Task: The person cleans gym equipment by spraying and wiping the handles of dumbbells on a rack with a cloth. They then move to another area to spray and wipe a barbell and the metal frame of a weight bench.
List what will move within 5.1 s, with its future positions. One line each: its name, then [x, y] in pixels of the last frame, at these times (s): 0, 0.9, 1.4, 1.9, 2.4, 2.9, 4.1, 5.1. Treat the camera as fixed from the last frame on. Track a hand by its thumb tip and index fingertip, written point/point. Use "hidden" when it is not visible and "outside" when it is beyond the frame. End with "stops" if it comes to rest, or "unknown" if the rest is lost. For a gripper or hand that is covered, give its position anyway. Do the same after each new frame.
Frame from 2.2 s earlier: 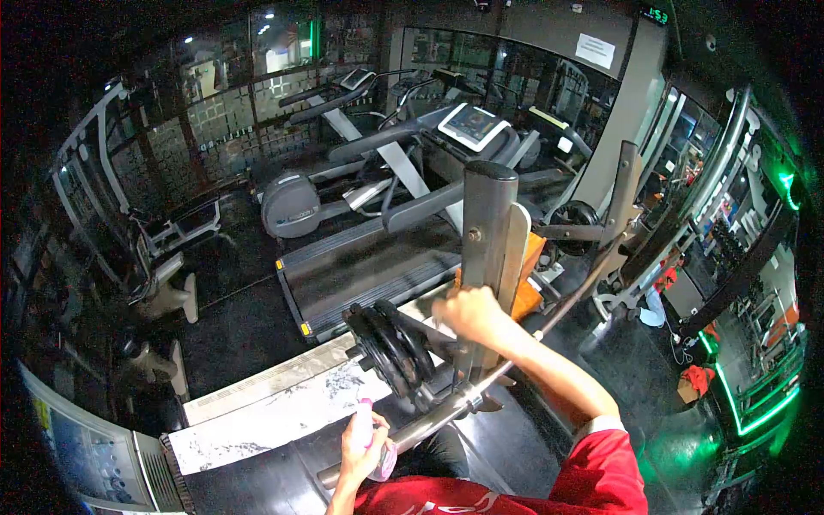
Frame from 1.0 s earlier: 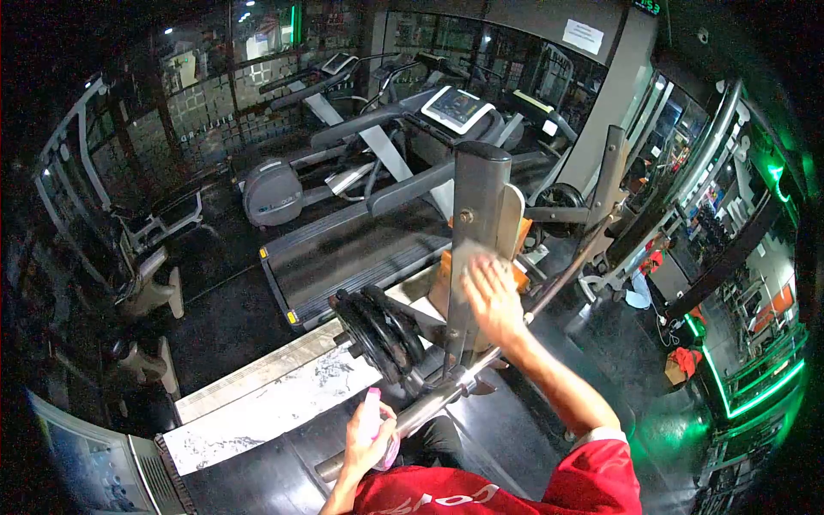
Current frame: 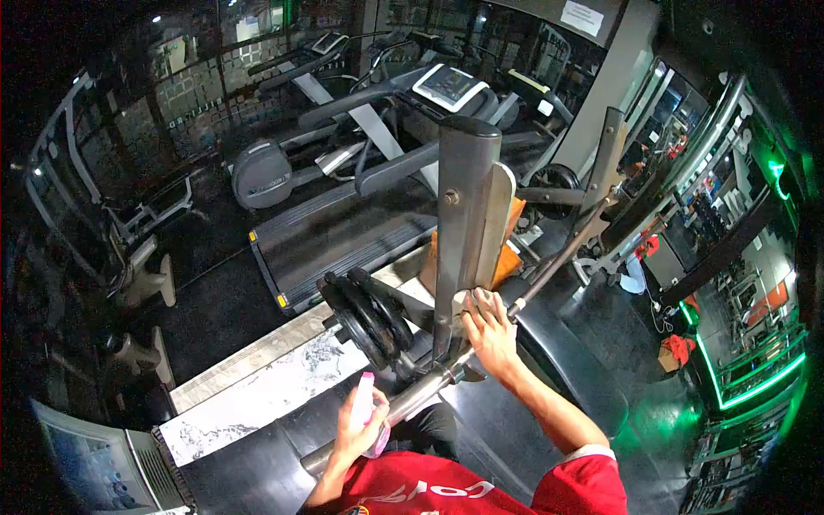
pink spray bottle: [368, 415] [363, 404] [363, 408] [366, 407] [379, 407] [385, 404] [397, 383] [423, 392]
beige cleaning cloth: [469, 306] [486, 297] [504, 306] [495, 323] [513, 326] [575, 186] [542, 132] [433, 117]
left hand: [386, 407]/[380, 397] [380, 396]/[376, 387] [379, 398]/[373, 389] [383, 398]/[377, 385] [397, 399]/[392, 389] [401, 395]/[394, 382] [408, 372]/[399, 358] [433, 381]/[420, 359]
right hand: [470, 333]/[468, 316] [490, 307]/[499, 285] [521, 314]/[520, 307] [495, 305]/[495, 302] [520, 319]/[515, 320] [592, 180]/[595, 151] [539, 103]/[517, 89] [438, 109]/[427, 105]

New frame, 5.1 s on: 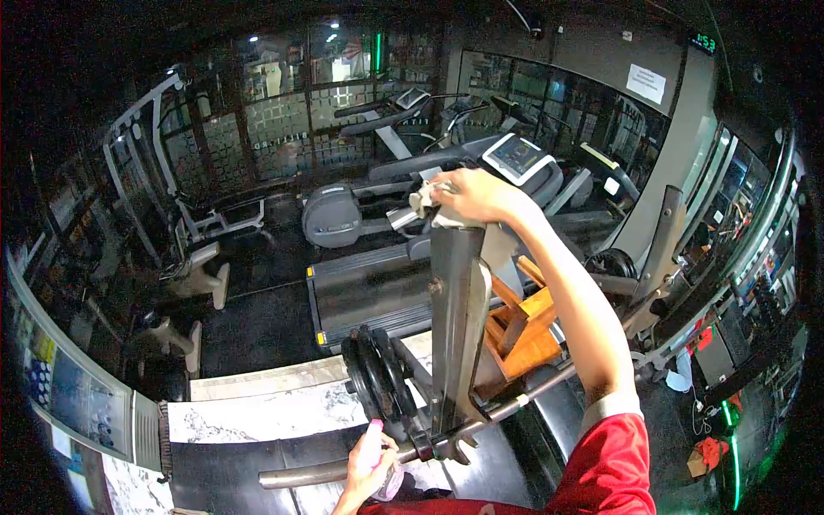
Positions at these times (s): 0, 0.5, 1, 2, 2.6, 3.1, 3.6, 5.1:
pink spray bottle: [379, 458] [385, 469] [375, 477] [387, 477] [377, 477] [374, 475] [368, 465] [370, 468]
beige cleaning cloth: [433, 202] [437, 215] [423, 203] [479, 382] [508, 378] [488, 285] [492, 374] [460, 258]
left hand: [392, 452]/[386, 429] [400, 462]/[396, 451] [391, 469]/[385, 461] [404, 470]/[397, 462] [391, 471]/[385, 454] [390, 469]/[386, 456] [385, 458]/[379, 448] [386, 462]/[381, 451]
right hand: [434, 195]/[431, 189] [446, 229]/[439, 220] [426, 195]/[420, 186] [490, 407]/[484, 383] [529, 370]/[525, 356] [489, 298]/[495, 275] [500, 371]/[499, 357] [483, 271]/[479, 244]

